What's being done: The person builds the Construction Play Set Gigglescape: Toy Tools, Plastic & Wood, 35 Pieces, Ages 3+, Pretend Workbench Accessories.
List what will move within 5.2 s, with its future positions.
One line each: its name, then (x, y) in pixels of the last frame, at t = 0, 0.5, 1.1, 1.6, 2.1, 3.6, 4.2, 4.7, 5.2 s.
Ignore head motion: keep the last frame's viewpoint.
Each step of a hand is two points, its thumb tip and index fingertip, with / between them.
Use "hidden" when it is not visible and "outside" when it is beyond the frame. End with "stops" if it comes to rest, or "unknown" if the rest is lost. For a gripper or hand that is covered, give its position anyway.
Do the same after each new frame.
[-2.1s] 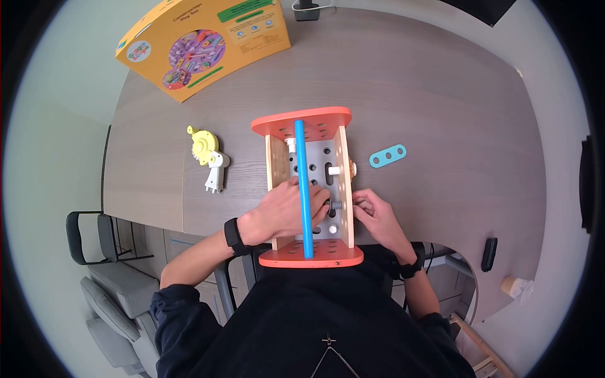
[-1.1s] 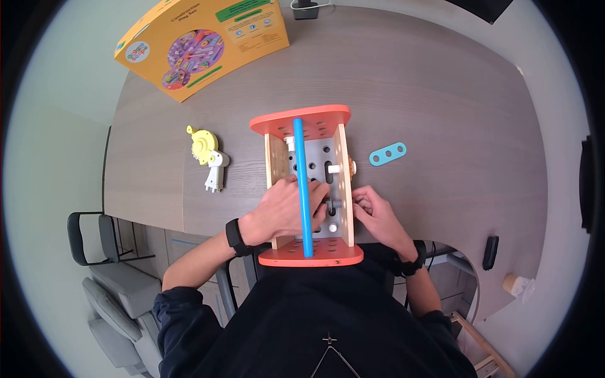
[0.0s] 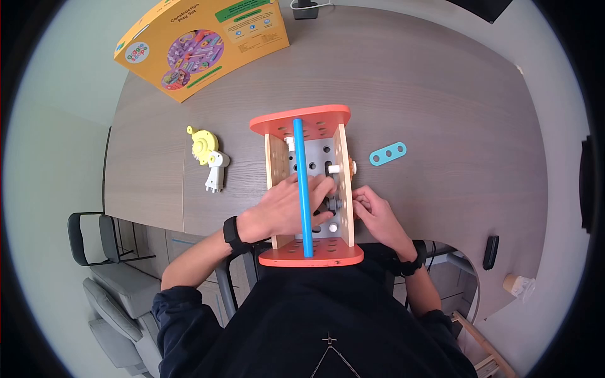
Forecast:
wooden toy toolbox workbench: (307, 186) (307, 186) (307, 186) (307, 186) (307, 186) (307, 186) (308, 186) (310, 190) (307, 157)
gray toy bolt: (354, 203) (354, 202) hidden hidden hidden hidden hidden hidden (381, 152)
left hand: (330, 205)/(324, 196) (332, 205)/(324, 194) (330, 209)/(325, 197) (330, 211)/(325, 195) (337, 200)/(328, 197) (339, 204)/(327, 204) (293, 196)/(297, 179) (320, 190)/(316, 185) (287, 206)/(291, 182)
right hand: (352, 202)/(350, 199) (352, 202)/(350, 199) (352, 202)/(350, 199) (352, 202)/(351, 199) (352, 203)/(351, 200) (351, 202)/(348, 200) (349, 204)/(347, 201) (349, 210)/(345, 197) (354, 212)/(377, 143)

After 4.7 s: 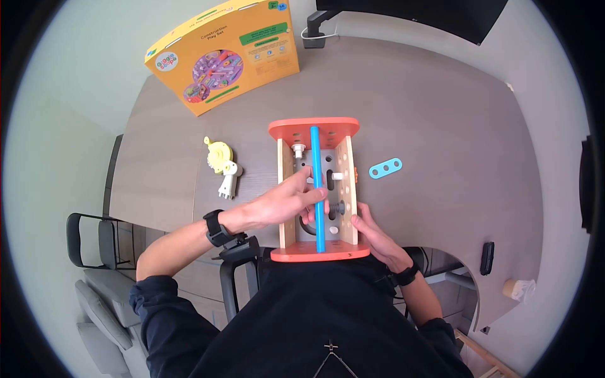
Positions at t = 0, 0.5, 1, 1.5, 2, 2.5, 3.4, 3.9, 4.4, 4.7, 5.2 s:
wooden toy toolbox workbench: (318, 191) (320, 153) (307, 160) (307, 161) (306, 167) (308, 169) (303, 172) (298, 173) (284, 180) stops
blue three-hole strip: (386, 168) (386, 168) (386, 168) (386, 168) (386, 168) (386, 167) (390, 166) (298, 181) (251, 189) (247, 190) (236, 195)
gray toy bolt: hidden (378, 157) (340, 179) (333, 187) (332, 199) (334, 201) (334, 201) (340, 201) hidden hidden hidden
left hand: (327, 188)/(324, 186) (302, 192)/(307, 172) (307, 197)/(313, 182) (314, 216)/(323, 207) (258, 207)/(269, 210) (240, 195)/(245, 184) (251, 191)/(249, 175) (255, 192)/(254, 176) (250, 187)/(249, 171) (250, 183)/(251, 168) (226, 171)/(210, 166)
right hand: (351, 212)/(347, 204) (357, 204)/(375, 151) (353, 197)/(352, 153) (349, 195)/(339, 167) (349, 198)/(337, 185) (389, 177)/(391, 156) (393, 175)/(401, 169) (334, 199)/(341, 179) (287, 201)/(289, 181) stops

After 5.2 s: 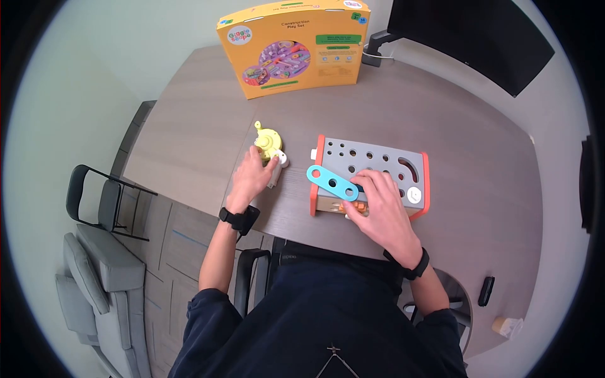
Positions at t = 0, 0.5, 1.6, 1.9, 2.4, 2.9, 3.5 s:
yellow and white toy saw: (270, 149) (273, 132) (363, 114) (345, 139) (339, 151) (337, 155) (336, 165)
left hand: (276, 160)/(258, 151) (273, 137)/(267, 129) (345, 133)/(341, 97) (343, 144)/(343, 107) (335, 138)/(343, 115) (339, 147)/(338, 119) (316, 142)/(341, 116)
right hand: (347, 203)/(356, 181) (364, 198)/(371, 174) (385, 140)/(384, 114) (380, 146)/(372, 120) (387, 139)/(361, 119) (361, 150)/(347, 129) (354, 192)/(339, 167)

